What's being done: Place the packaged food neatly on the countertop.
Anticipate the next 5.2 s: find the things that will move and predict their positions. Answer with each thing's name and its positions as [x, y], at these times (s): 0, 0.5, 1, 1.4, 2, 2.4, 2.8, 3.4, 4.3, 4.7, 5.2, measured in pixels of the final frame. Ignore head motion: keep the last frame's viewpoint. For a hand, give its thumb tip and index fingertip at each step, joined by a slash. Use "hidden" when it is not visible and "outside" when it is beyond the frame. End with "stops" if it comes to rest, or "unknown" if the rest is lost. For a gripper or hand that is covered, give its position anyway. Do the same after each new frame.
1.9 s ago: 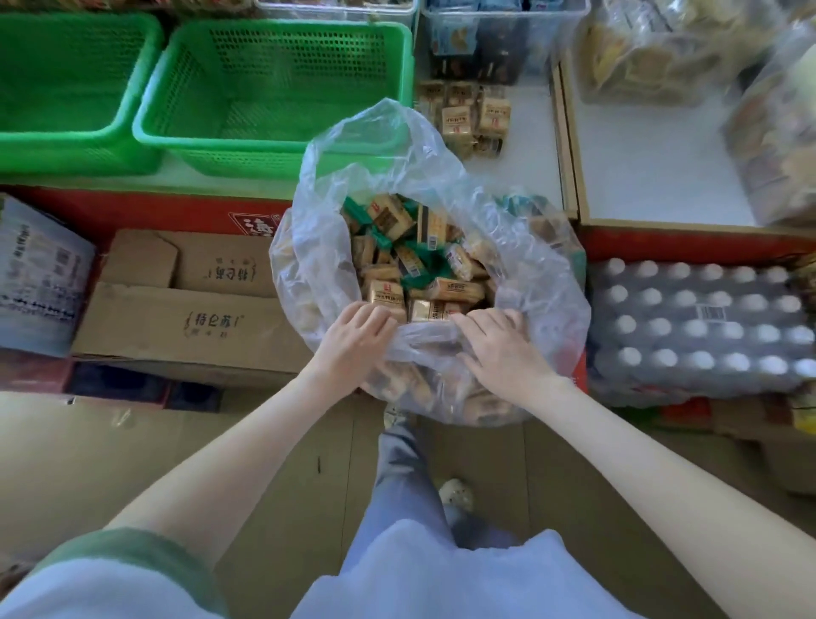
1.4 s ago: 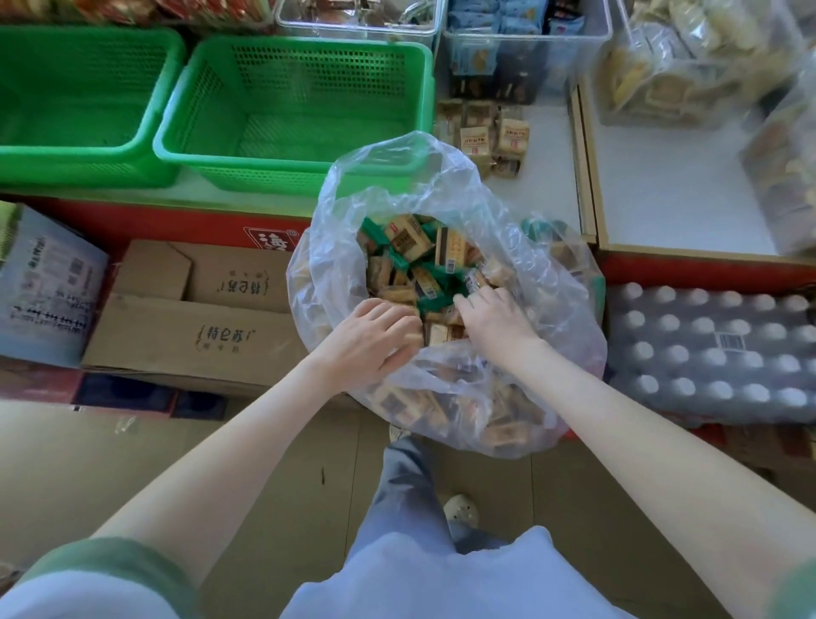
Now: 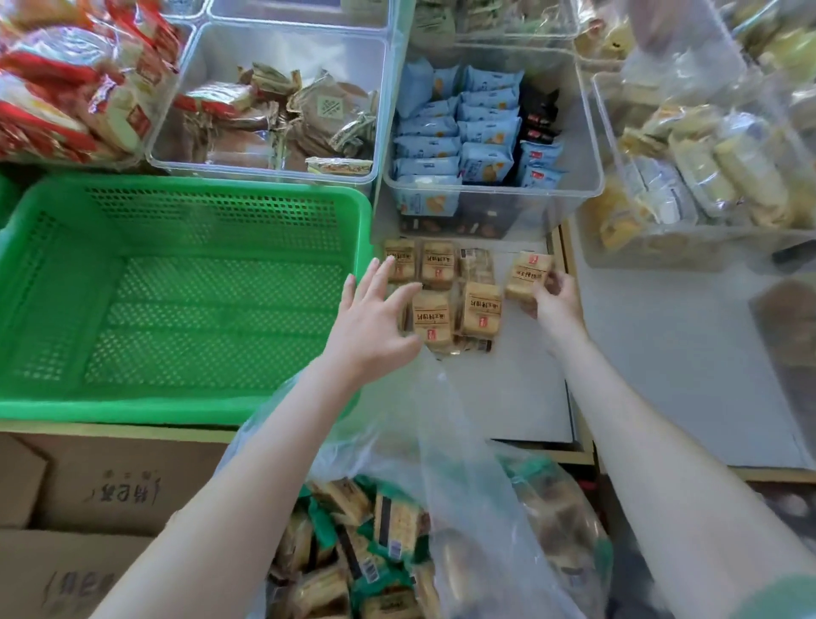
clear plastic bag of snacks: [421, 523] [421, 523] [394, 532] [416, 504] [404, 520] [399, 548] stops
tan biscuit packet: [529, 276] [504, 260] stops
tan biscuit packet: outside outside outside outside outside [520, 336] [524, 265] [526, 257] stops
tan biscuit packet: hidden hidden hidden hidden outside outside outside outside [356, 471] [422, 242] [399, 243]
left hand: [413, 336]/[416, 280] [395, 342]/[397, 310] [301, 528]/[316, 469] [254, 569]/[272, 506] [291, 521]/[304, 484] [393, 356]/[372, 307] [397, 330]/[384, 283] [362, 359]/[370, 337] [288, 400]/[295, 363] [385, 328]/[373, 274] [373, 329]/[377, 270]
right hand: [534, 281]/[546, 272] [503, 298]/[524, 260] [351, 597]/[331, 540] outside/[279, 607] outside/[291, 569] [498, 365]/[527, 309] [518, 285]/[526, 240] [371, 483]/[349, 432] [351, 501]/[354, 441] [431, 248]/[437, 213] [393, 278]/[386, 236]

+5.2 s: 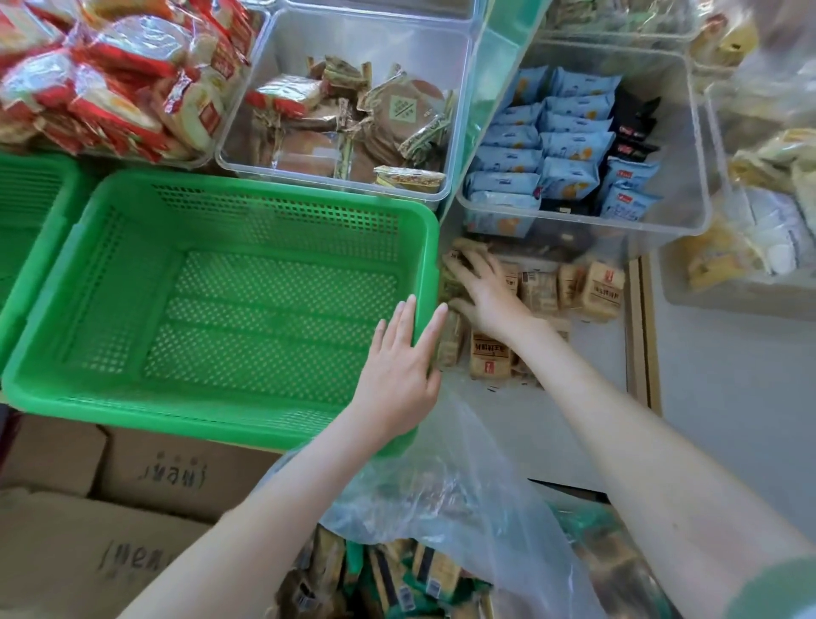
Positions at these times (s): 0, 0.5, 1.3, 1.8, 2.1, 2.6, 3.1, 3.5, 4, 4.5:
clear plastic bag of snacks: [440, 549] [440, 549] [432, 553] [433, 567] [433, 567] [433, 567] [433, 567] [438, 536] [442, 538] [433, 559]
tan biscuit packet: outside outside [334, 592] [511, 369] [512, 280] [501, 283] stops
tan biscuit packet: hidden hidden hidden hidden hidden hidden hidden hidden [328, 541] [398, 565]
left hand: [431, 359]/[442, 298] [391, 410]/[393, 373] [268, 598]/[285, 534] [416, 377]/[402, 321] [445, 336]/[437, 281] [435, 335]/[440, 284] [325, 548]/[351, 508] [248, 613]/[266, 555] outside/[267, 563] [309, 487]/[328, 439]
right hand: [452, 299]/[449, 253] [415, 475]/[407, 413] outside/[302, 604] [493, 360]/[511, 357] [500, 267]/[531, 260] [485, 297]/[516, 257] [379, 553]/[367, 502] [339, 591]/[297, 545] [362, 605]/[343, 571] [421, 612]/[386, 575]

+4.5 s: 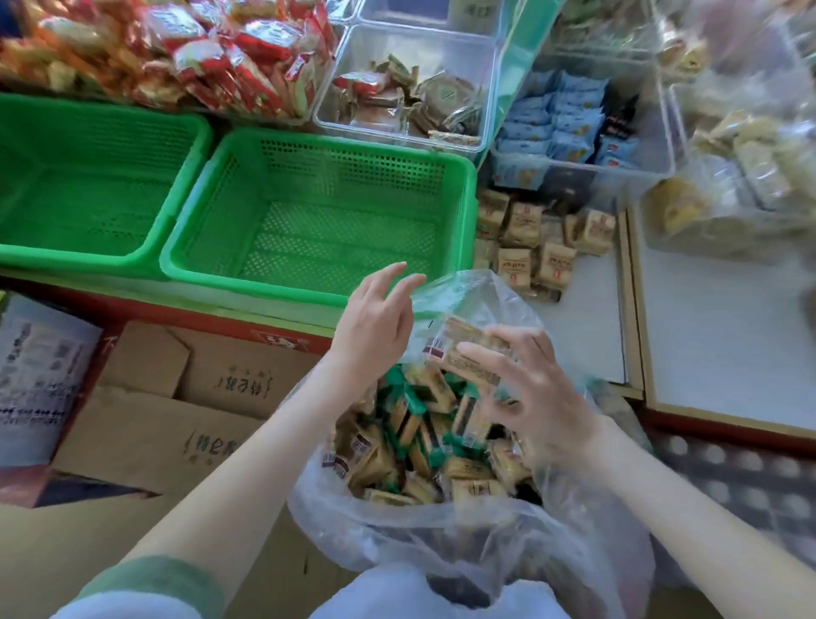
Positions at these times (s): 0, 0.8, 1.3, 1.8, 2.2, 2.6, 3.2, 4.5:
clear plastic bag of snacks: [465, 447] [465, 447] [465, 447] [487, 436] [484, 425] [479, 430] [451, 442] [451, 442]
tan biscuit packet: [467, 351] [555, 223] stops
tan biscuit packet: hidden hidden hidden hidden hidden [359, 437] [524, 353] [595, 296]
left hand: [405, 302]/[413, 282] [476, 258]/[481, 230] [424, 289]/[431, 279] [313, 446]/[300, 397] [317, 435]/[308, 385] [327, 421]/[327, 381] [440, 331]/[440, 293] [455, 316]/[463, 294]
right hand: [484, 378]/[464, 339] [535, 236]/[562, 211] [472, 327]/[452, 289] [363, 466]/[342, 432] [379, 470]/[351, 436] [378, 452]/[352, 422] [532, 377]/[517, 331] [509, 333]/[508, 288]

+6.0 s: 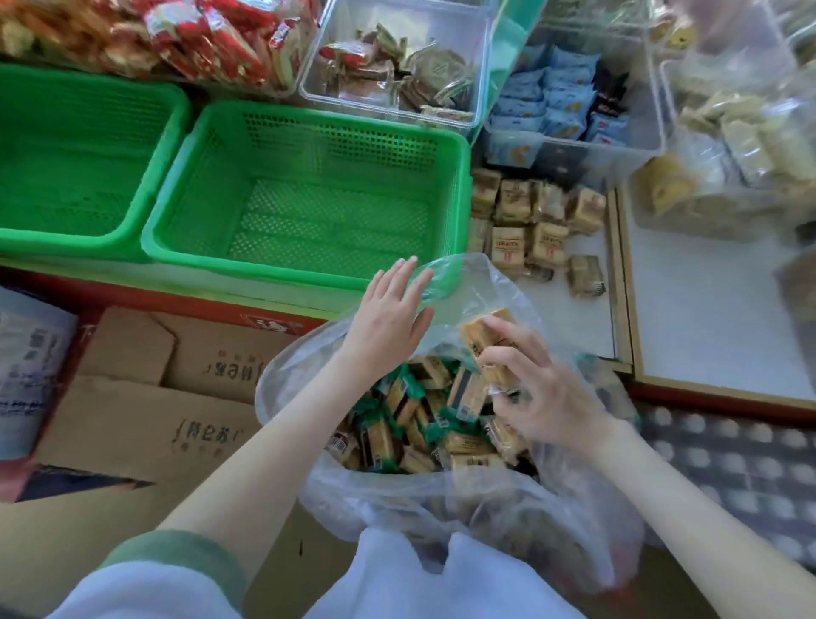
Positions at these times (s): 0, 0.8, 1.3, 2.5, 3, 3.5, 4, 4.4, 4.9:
clear plastic bag of snacks: [446, 421] [446, 421] [446, 421] [457, 416] [441, 425] [441, 425] [441, 425] [459, 415] [476, 421]
tan biscuit packet: [492, 347] [579, 255] [589, 253] stops
tan biscuit packet: hidden hidden hidden [387, 392] [601, 287] [575, 312] [581, 309] stops
left hand: [430, 307]/[423, 277] [475, 276]/[474, 234] [459, 305]/[462, 285] [316, 390]/[340, 358] [457, 282]/[459, 258] [467, 289]/[472, 265] [432, 343]/[432, 318] [316, 433]/[322, 383] [296, 469]/[289, 388]
right hand: [491, 388]/[478, 359] [579, 284]/[573, 247] [547, 312]/[552, 262] [402, 404]/[383, 376] [608, 275]/[606, 261] [563, 327]/[569, 292] [509, 315]/[514, 267] [374, 464]/[346, 432] [331, 455]/[300, 431]

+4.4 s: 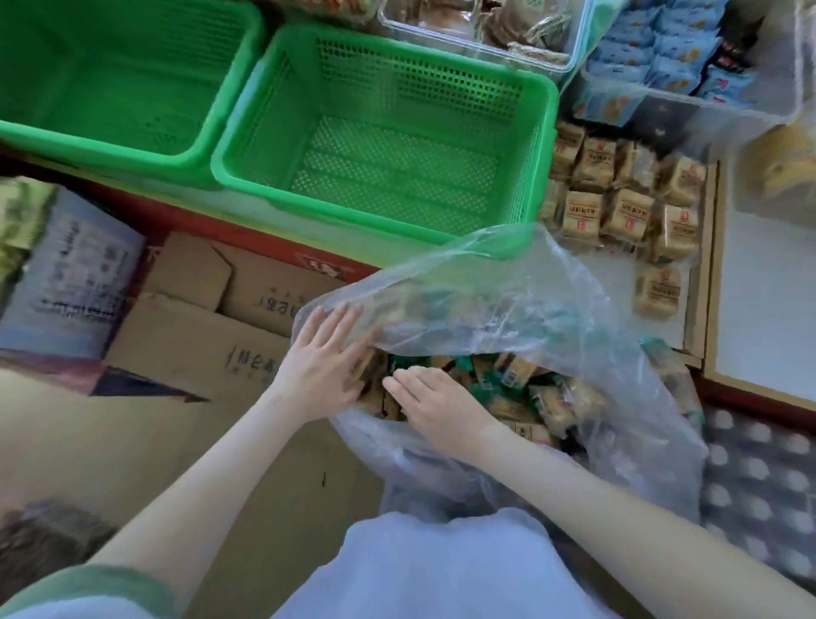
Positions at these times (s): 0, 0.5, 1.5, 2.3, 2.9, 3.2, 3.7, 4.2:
clear plastic bag of snacks: [504, 383] [522, 391] [500, 378] [500, 378] [499, 385] [499, 388] [490, 391] [502, 388]
tan biscuit packet: hidden hidden [705, 268] [679, 290] stops
green-edged cracker packet: hidden hidden hidden hidden hidden hidden [728, 297] [742, 339]
left hand: [363, 376]/[372, 330] [338, 407]/[340, 330] [584, 262]/[565, 222] [538, 262]/[524, 234] [382, 402]/[384, 347] [385, 394]/[386, 339] [567, 322]/[579, 295] [603, 332]/[592, 311]
right hand: [414, 415]/[391, 380] [371, 400]/[345, 372] [718, 252]/[732, 252] [635, 280]/[659, 236] [474, 400]/[456, 357] [460, 383]/[448, 350] [733, 307]/[754, 300] [734, 354]/[763, 338]

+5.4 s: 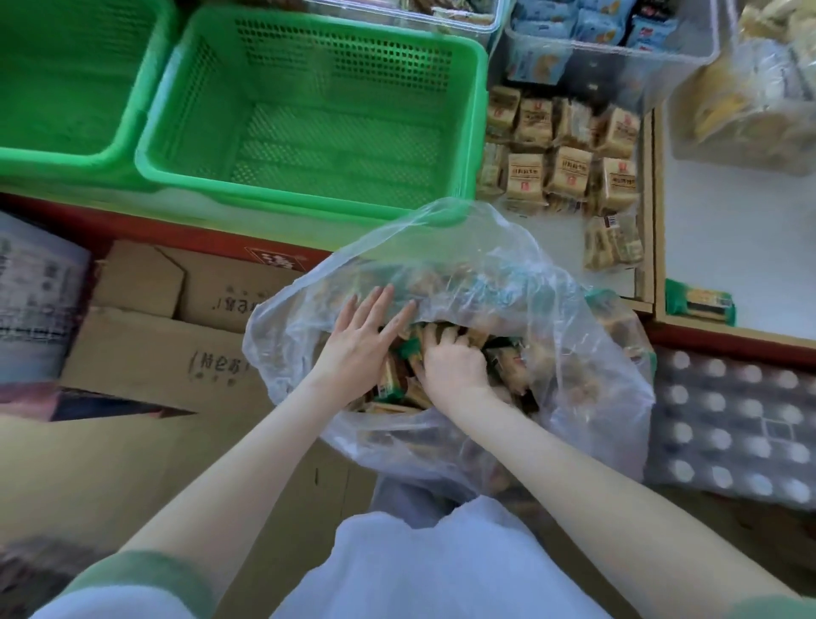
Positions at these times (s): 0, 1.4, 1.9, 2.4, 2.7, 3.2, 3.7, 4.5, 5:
clear plastic bag of snacks: [453, 357] [471, 352] [450, 358] [443, 346] [446, 354] [447, 353] [478, 361] [446, 354] [444, 360]
green-edged cracker packet: [440, 337] [704, 291] [702, 300] stops
green-edged cracker packet: hidden hidden hidden [469, 335] [486, 330] [714, 304] [709, 291] stops
left hand: [374, 343]/[408, 295] [573, 301]/[560, 280] [470, 331]/[465, 290] [437, 279]/[439, 250] [402, 324]/[424, 291] [579, 314]/[585, 273] [580, 301]/[566, 279] [376, 302]/[394, 261] [385, 302]/[392, 265]
right hand: [420, 355]/[432, 320] [714, 311]/[708, 264] [502, 354]/[492, 346] [515, 350]/[477, 326] [508, 346]/[491, 308] [716, 324]/[740, 294] [692, 297]/[732, 244] [418, 340]/[437, 294] [450, 355]/[434, 317]

